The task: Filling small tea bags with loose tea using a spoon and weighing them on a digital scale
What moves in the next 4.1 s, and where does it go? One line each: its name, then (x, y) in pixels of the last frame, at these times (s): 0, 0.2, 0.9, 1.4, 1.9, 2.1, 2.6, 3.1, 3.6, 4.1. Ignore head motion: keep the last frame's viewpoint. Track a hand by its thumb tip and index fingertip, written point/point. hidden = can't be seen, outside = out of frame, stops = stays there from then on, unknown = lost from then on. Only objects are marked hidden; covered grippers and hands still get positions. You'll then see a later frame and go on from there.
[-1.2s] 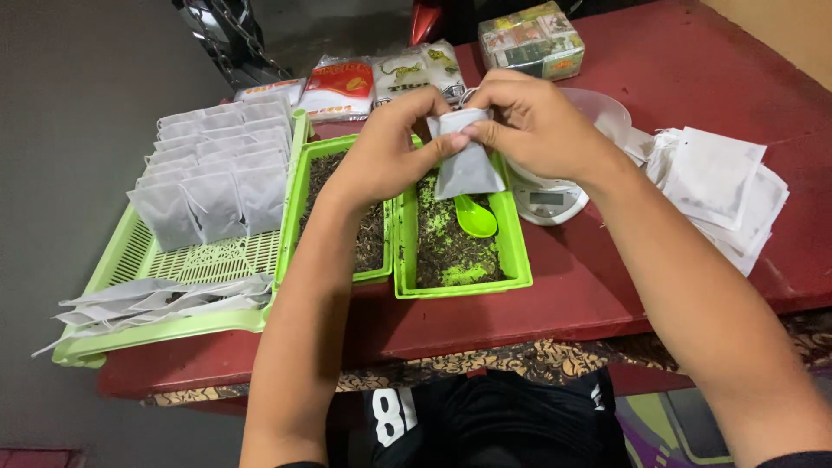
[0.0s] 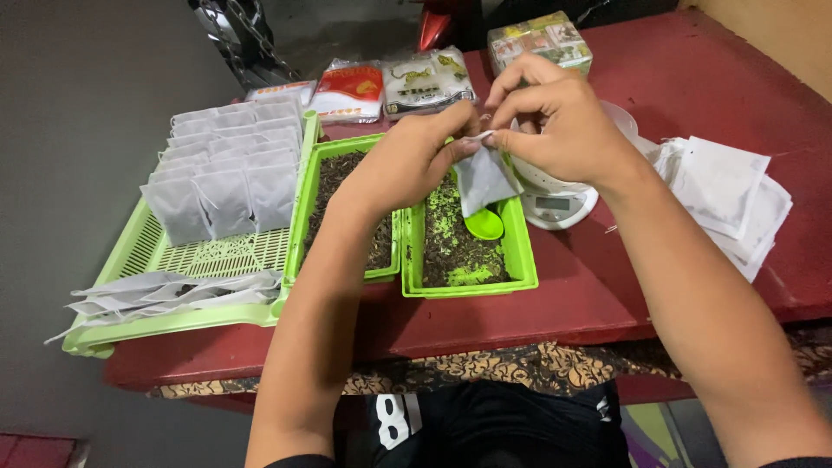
white filled tea bag: (484, 175) (479, 177) (466, 139) (465, 137) (459, 152) (455, 151) (449, 137) (462, 121) (464, 126) (453, 130)
left hand: (473, 150)/(464, 142) (468, 142)/(462, 137) (482, 154)/(471, 120) (482, 172)/(473, 133) (476, 184)/(464, 150) (471, 181)/(464, 144) (470, 159)/(452, 140) (471, 135)/(467, 100) (446, 96)/(437, 112) (445, 93)/(436, 103)
right hand: (485, 136)/(489, 134) (487, 144)/(488, 144) (488, 127)/(491, 124) (477, 140)/(483, 147) (474, 137)/(466, 124) (485, 122)/(481, 93) (484, 130)/(483, 98) (487, 106)/(509, 110) (491, 96)/(501, 107) (488, 113)/(496, 113)

